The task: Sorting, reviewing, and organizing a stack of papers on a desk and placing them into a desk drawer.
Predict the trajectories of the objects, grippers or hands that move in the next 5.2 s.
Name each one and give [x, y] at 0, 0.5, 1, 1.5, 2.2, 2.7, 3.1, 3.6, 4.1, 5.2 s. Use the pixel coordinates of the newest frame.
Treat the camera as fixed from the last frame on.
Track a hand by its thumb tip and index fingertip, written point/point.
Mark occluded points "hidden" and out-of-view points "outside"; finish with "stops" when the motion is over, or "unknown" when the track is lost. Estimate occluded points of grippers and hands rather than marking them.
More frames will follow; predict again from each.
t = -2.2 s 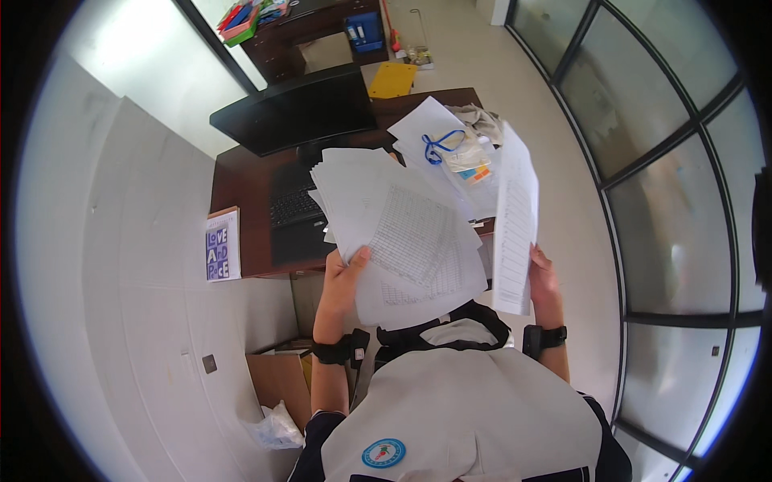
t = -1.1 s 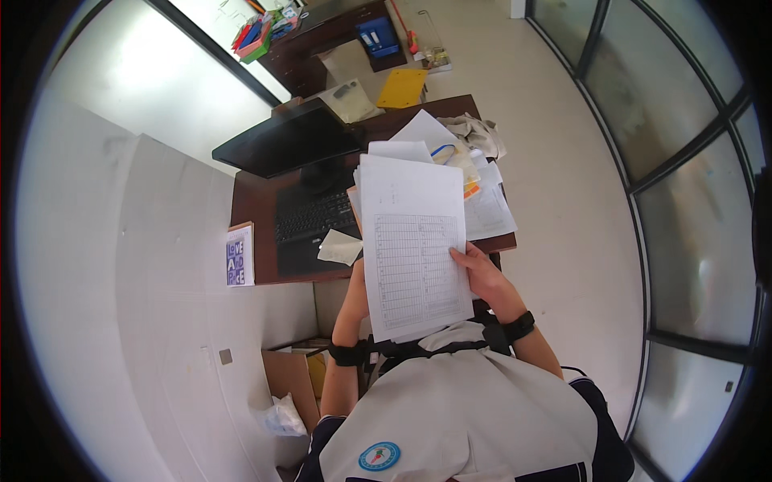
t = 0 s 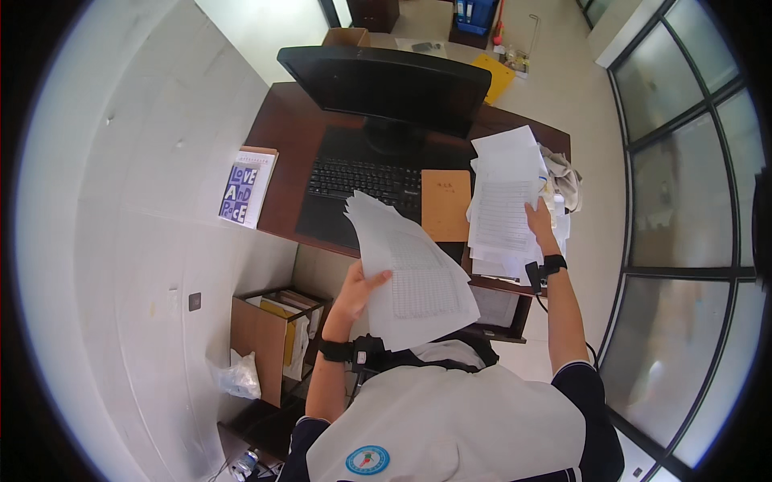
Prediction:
stack of printed forms: [410, 275] [428, 266] [487, 277] [486, 250] [474, 263] [492, 231] [506, 250] [516, 281] [526, 278] [535, 245]
printed table sheet: [504, 217] [541, 257] [506, 296] [508, 266] hidden hidden hidden hidden hidden hidden
left hand: [391, 273]/[392, 262] [417, 260]/[422, 249] [470, 300]/[478, 286] [457, 280]/[452, 262] [447, 217]/[455, 213] [451, 223]/[452, 209] [462, 236]/[470, 217] [508, 241]/[520, 228] [533, 208]/[525, 200] [496, 230]/[499, 176]
right hand: [526, 204]/[534, 197] [581, 244]/[580, 225] [512, 284]/[503, 272] [523, 257]/[528, 245] [512, 238]/[508, 229] [510, 244]/[515, 236] [523, 279]/[530, 267] [528, 303]/[532, 294] [536, 301]/[540, 292] [549, 278]/[550, 271]

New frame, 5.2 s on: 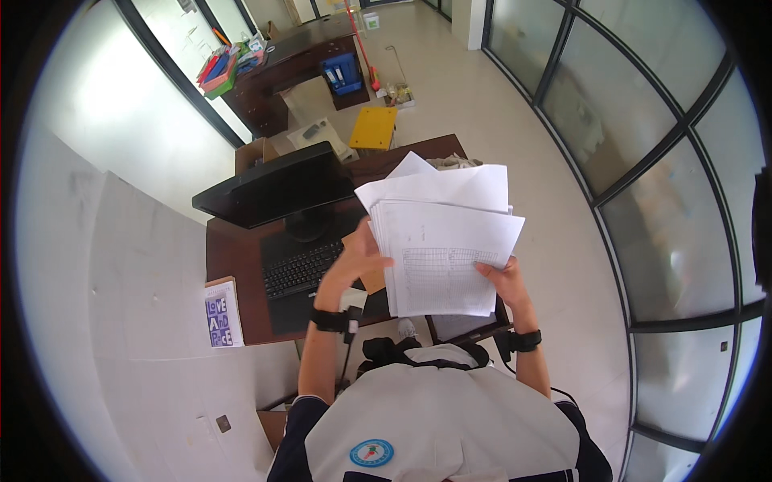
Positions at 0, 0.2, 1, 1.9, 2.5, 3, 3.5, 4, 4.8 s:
stack of printed forms: [442, 247] [417, 243] [402, 243] [392, 238] [448, 271] [470, 288] [474, 341] [476, 330] [472, 311]
left hand: [391, 256]/[380, 212] [392, 259]/[387, 238] [365, 259]/[366, 243] [366, 246]/[366, 230] [426, 263]/[424, 254] [449, 292]/[443, 282] [451, 348]/[450, 344] [463, 360]/[464, 356] [475, 323]/[476, 325]
right hand: [477, 265]/[475, 258] [456, 255]/[455, 246] [426, 256]/[429, 247] [420, 241]/[424, 231] [477, 271]/[480, 263] [498, 286]/[490, 280] [492, 329]/[484, 328] [500, 322]/[495, 318] [495, 292]/[499, 287]

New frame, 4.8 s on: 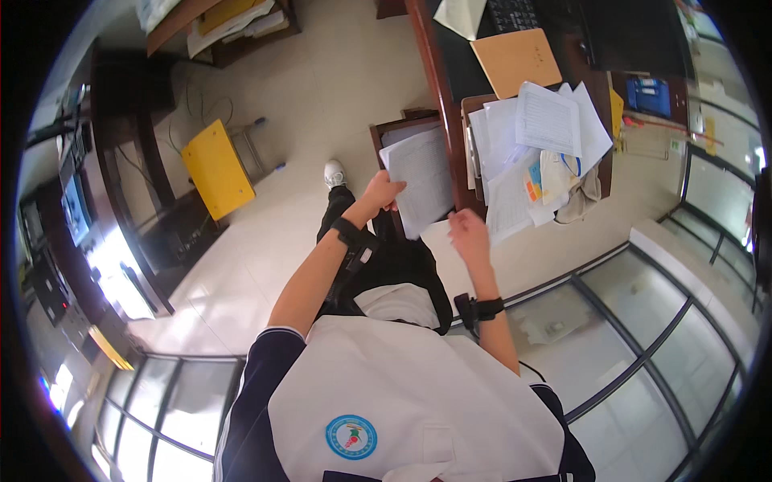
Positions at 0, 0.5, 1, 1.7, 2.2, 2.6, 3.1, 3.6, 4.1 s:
stack of printed forms: [420, 181] [436, 160] [434, 156] [419, 160] [428, 180] [428, 180] [428, 180] [428, 180] hidden
stack of white handwritten sheets: [495, 139] [495, 139] [495, 139] [495, 139] [495, 139] [495, 139] [492, 136] [523, 140] [507, 119]
loose pile of papers and packets: [545, 151] [545, 151] [545, 151] [545, 151] [545, 151] [545, 151] [545, 151] [565, 165] [563, 167]
left hand: [402, 185]/[397, 185] [424, 172]/[409, 159] [434, 167]/[413, 161] [420, 174]/[410, 170] [452, 160]/[444, 158] [480, 129]/[472, 103] [486, 126]/[485, 115] [515, 111]/[523, 103] [471, 99]/[479, 88]
right hand: [449, 215]/[453, 221] [455, 142]/[463, 142] [434, 207]/[441, 206] [474, 238]/[479, 239] [490, 204]/[505, 199] [416, 266]/[418, 263] [328, 293]/[327, 289] [424, 260]/[424, 258] [439, 175]/[497, 162]

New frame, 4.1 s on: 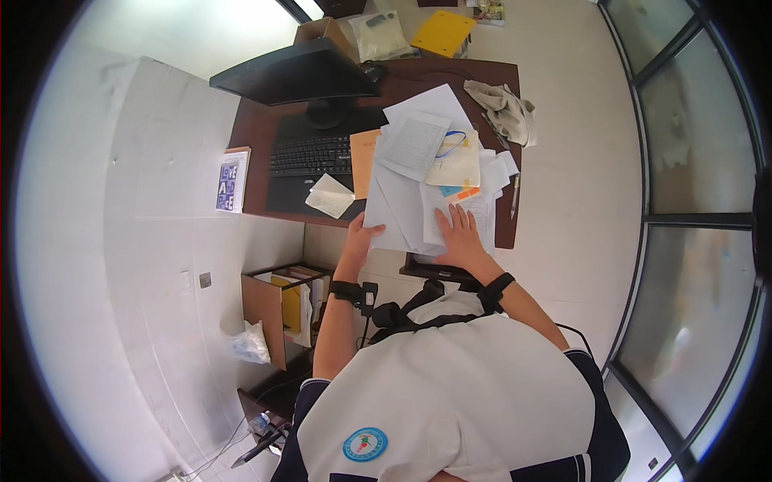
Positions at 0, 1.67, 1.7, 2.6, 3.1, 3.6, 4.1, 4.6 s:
stack of white handwritten sheets: [398, 207] [349, 201] [348, 200] [346, 192] [383, 170] [354, 172] [359, 168] [361, 160]
loose pile of papers and packets: [444, 163] [415, 156] stops
left hand: [383, 226]/[381, 212] [354, 211]/[358, 205] [353, 210]/[358, 205] [355, 246]/[354, 239] [325, 196]/[316, 158] [327, 174]/[337, 163] [336, 161]/[344, 151] [342, 158]/[351, 151]
right hand: [440, 256]/[441, 210] [355, 247]/[381, 221] [356, 245]/[381, 221] [355, 202]/[379, 188] [393, 202]/[410, 183] [379, 189]/[387, 178] [377, 184]/[383, 176] [375, 183]/[392, 173]

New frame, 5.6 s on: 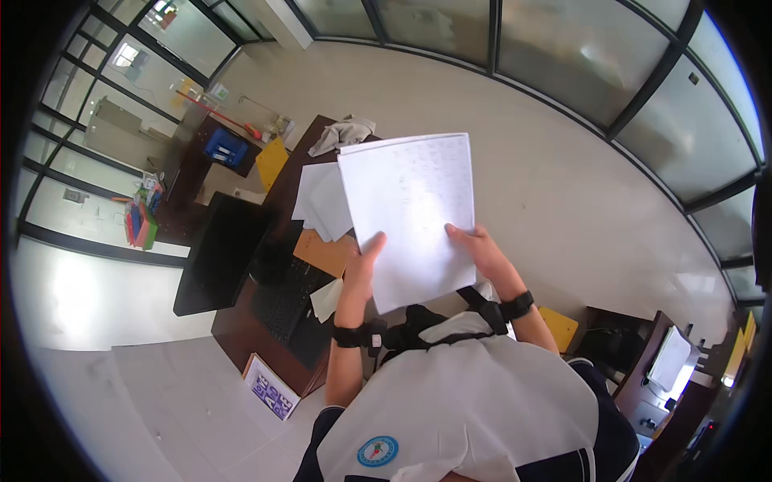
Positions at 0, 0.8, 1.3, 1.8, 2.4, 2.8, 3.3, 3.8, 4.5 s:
stack of white handwritten sheets: [411, 219] [521, 191] [475, 179] [484, 171] [495, 167] [482, 211] [450, 230] [452, 231] [445, 221]
dark wooden desk drawer: [416, 223] [416, 223] [426, 223] [432, 231] [444, 238] [444, 245] [456, 245] [457, 232] [447, 238]
left hand: [382, 228]/[383, 222] [466, 218]/[463, 229] [447, 231]/[446, 229] [452, 256]/[444, 246] [477, 263]/[470, 256] [475, 256]/[469, 256] [475, 261]/[467, 255] [452, 267]/[448, 267] [468, 251]/[458, 251]
right hand: [449, 222]/[445, 221] [559, 192]/[559, 192] [515, 159]/[513, 163] [495, 148]/[500, 153] [502, 140]/[504, 138] [491, 175]/[490, 177] [452, 203]/[456, 210] [452, 212]/[454, 218] [440, 209]/[435, 195]

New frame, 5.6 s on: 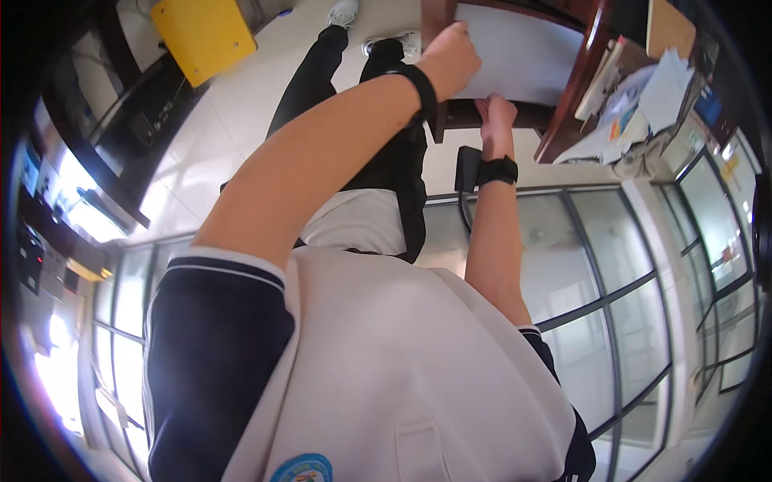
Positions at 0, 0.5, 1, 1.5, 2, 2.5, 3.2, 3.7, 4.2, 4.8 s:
bundle of plain white sheets: hidden hidden hidden [621, 86] [621, 86] [605, 96] [640, 66] [637, 46] [688, 77] [738, 144]
loose pile of papers and packets: [633, 111] [633, 111] [633, 111] [633, 111] [649, 112] [658, 117] [658, 109] [644, 88] [658, 105] [654, 104]
left hand: [455, 69]/[450, 68] [477, 72]/[472, 73] outside/[513, 9] [539, 25]/[533, 30] [591, 54]/[580, 43] [599, 77]/[590, 66] [640, 42]/[636, 36] [626, 20]/[630, 29] [676, 44]/[673, 41] unknown
right hand: [487, 91]/[486, 88] [472, 86]/[487, 81] [469, 92]/[471, 88] [561, 110]/[551, 91] [609, 151]/[613, 130] [604, 160]/[610, 133] [616, 145]/[627, 122] [627, 85]/[621, 62] [642, 127]/[637, 95] [621, 110]/[619, 82]

